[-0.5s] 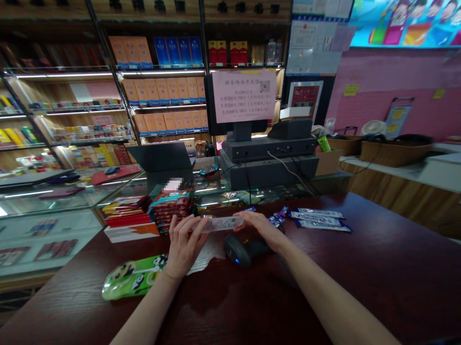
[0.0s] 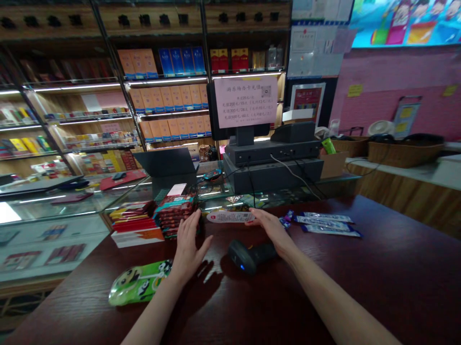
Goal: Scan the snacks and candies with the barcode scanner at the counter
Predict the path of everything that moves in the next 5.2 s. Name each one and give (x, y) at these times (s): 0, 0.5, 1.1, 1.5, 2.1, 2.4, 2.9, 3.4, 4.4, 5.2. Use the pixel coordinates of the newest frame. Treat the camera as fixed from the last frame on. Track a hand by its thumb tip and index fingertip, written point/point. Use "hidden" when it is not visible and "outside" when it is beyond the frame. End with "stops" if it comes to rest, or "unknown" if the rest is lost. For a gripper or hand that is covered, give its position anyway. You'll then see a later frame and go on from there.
colorful candy pack with yellow duck: (230, 217) (226, 221) (224, 223) (218, 228) (175, 245) (150, 261) (134, 281) (138, 281) stops
left hand: (208, 235)/(200, 212) (206, 235)/(204, 220) (209, 236)/(205, 220) (196, 237)/(196, 217) (139, 240)/(152, 231) (109, 257)/(125, 246) (85, 277)/(104, 270) (111, 295)/(109, 268) (120, 301)/(120, 268) (117, 294)/(117, 262)
right hand: (252, 209)/(247, 210) (248, 213)/(245, 212) (244, 219)/(244, 213) (234, 238)/(236, 214) (193, 258)/(194, 225) (167, 274)/(170, 238) (152, 292)/(156, 255) (156, 297)/(157, 254) (158, 298)/(157, 261) (158, 296)/(163, 253)

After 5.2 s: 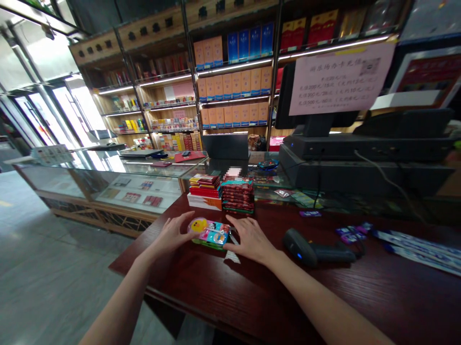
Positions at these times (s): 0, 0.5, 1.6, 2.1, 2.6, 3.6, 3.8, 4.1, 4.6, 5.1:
blue and white candy stick packet: (422, 248) (422, 248) (422, 248) (422, 248) (422, 248) (414, 244) (406, 244) (383, 237) (341, 221) (290, 205)
right hand: (224, 246)/(227, 217) (242, 229)/(242, 210) (339, 226)/(336, 212) (397, 240)/(394, 227) (413, 247)/(402, 232) (428, 257)/(400, 230) (419, 259)/(402, 230) (414, 257)/(403, 230) (377, 233)/(369, 216) (317, 205)/(312, 205)

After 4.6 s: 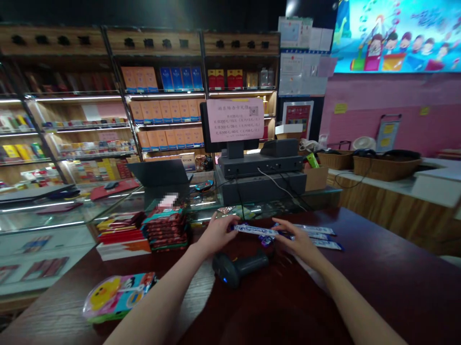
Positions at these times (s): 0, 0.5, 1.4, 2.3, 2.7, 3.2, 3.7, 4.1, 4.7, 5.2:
blue and white candy stick packet: (256, 231) (213, 228) (210, 234) (209, 237) (208, 238) (207, 239) (202, 236) (198, 234) stops
black handheld barcode scanner: (236, 268) (236, 268) (236, 268) (236, 268) (236, 268) (236, 268) (237, 267) (236, 266) (231, 260) (232, 260)
left hand: (236, 231)/(241, 221) (198, 236)/(197, 220) (196, 243)/(198, 231) (197, 245)/(199, 233) (196, 245)/(199, 234) (194, 245)/(197, 234) (189, 242)/(192, 233) (184, 240)/(187, 230) stops
right hand: (276, 234)/(272, 220) (234, 223)/(234, 222) (232, 228)/(232, 224) (233, 231)/(232, 225) (233, 233)/(231, 226) (241, 240)/(237, 229) (250, 283)/(234, 251) (246, 278)/(235, 261) (239, 274)/(230, 254) (240, 275)/(231, 256)

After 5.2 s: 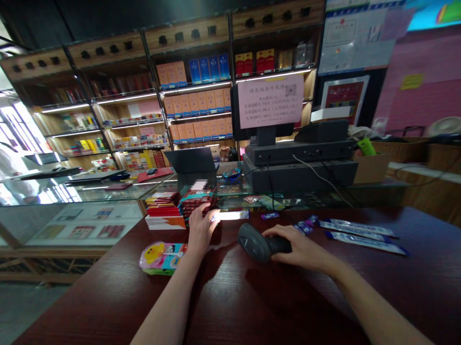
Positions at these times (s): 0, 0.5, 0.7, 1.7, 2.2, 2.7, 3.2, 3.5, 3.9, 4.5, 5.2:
blue and white candy stick packet: (230, 216) (230, 214) (231, 214) (248, 223) (250, 223) (249, 222) (243, 218) (229, 212) (191, 218) (168, 222) (166, 234)
black handheld barcode scanner: (262, 244) (264, 253) stops
left hand: (215, 220)/(217, 211) (216, 218)/(217, 210) (216, 219)/(217, 209) (230, 224)/(232, 215) (232, 225)/(235, 213) (229, 222)/(231, 211) (223, 218)/(224, 215) (211, 212)/(211, 211) (181, 219)/(182, 218) (161, 230)/(163, 227) (158, 240)/(162, 234)
right hand: (273, 258)/(263, 240) (279, 265)/(265, 246) (279, 266)/(266, 248) (271, 225)/(267, 220) (272, 224)/(273, 226) (274, 223)/(276, 225) (271, 221)/(271, 223) (257, 216)/(258, 217) (225, 221)/(229, 222) (205, 223)/(206, 223) (198, 238)/(195, 238)

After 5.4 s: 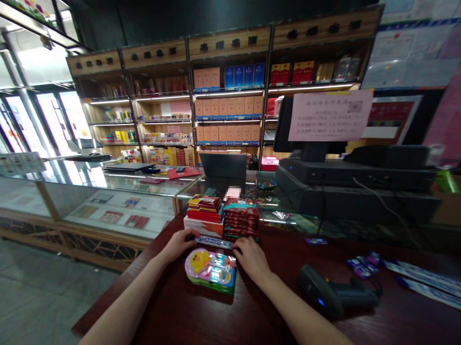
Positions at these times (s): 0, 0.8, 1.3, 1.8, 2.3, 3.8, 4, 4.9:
blue and white candy stick packet: (214, 242) (205, 239) (203, 238) (208, 238) stops
blue and white candy stick packet: (425, 279) (425, 279) (425, 279) (425, 279) (425, 279) (413, 274) (415, 275) (418, 269)
left hand: (195, 244)/(198, 239) (188, 241)/(189, 237) (186, 236)/(188, 232) (219, 226)/(218, 223) (271, 228)/(272, 227) (401, 267)/(406, 263) (400, 268)/(405, 263) (409, 257)/(421, 256)
right hand: (236, 250)/(231, 250) (233, 252)/(221, 244) (241, 254)/(225, 244) (258, 245)/(242, 241) (312, 244)/(292, 237) outside/(437, 273) outside/(441, 275) (456, 292)/(436, 273)

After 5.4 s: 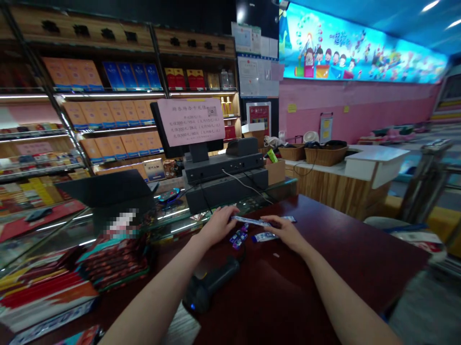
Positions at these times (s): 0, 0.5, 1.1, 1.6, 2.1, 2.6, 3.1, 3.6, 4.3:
blue and white candy stick packet: (251, 221) (214, 229) (171, 249) (146, 272) (142, 270) (124, 272) (119, 272) (119, 275) (122, 277)
black handheld barcode scanner: (206, 287) (206, 287) (206, 287) (206, 287) (206, 287) (206, 287) (212, 285) (208, 275) (200, 287)
left hand: (236, 220)/(239, 215) (197, 225)/(202, 225) (155, 265)/(150, 239) (145, 279)/(140, 257) (132, 280)/(130, 260) (119, 281)/(116, 262) (113, 281)/(108, 262) (113, 283)/(113, 264) (114, 284)/(115, 264)
right hand: (265, 228)/(260, 219) (235, 225)/(233, 223) (195, 237)/(196, 236) (173, 255)/(177, 255) (181, 253)/(183, 250) (207, 261)/(206, 256) (222, 298)/(205, 273) (213, 286)/(199, 269) (202, 303)/(192, 283)

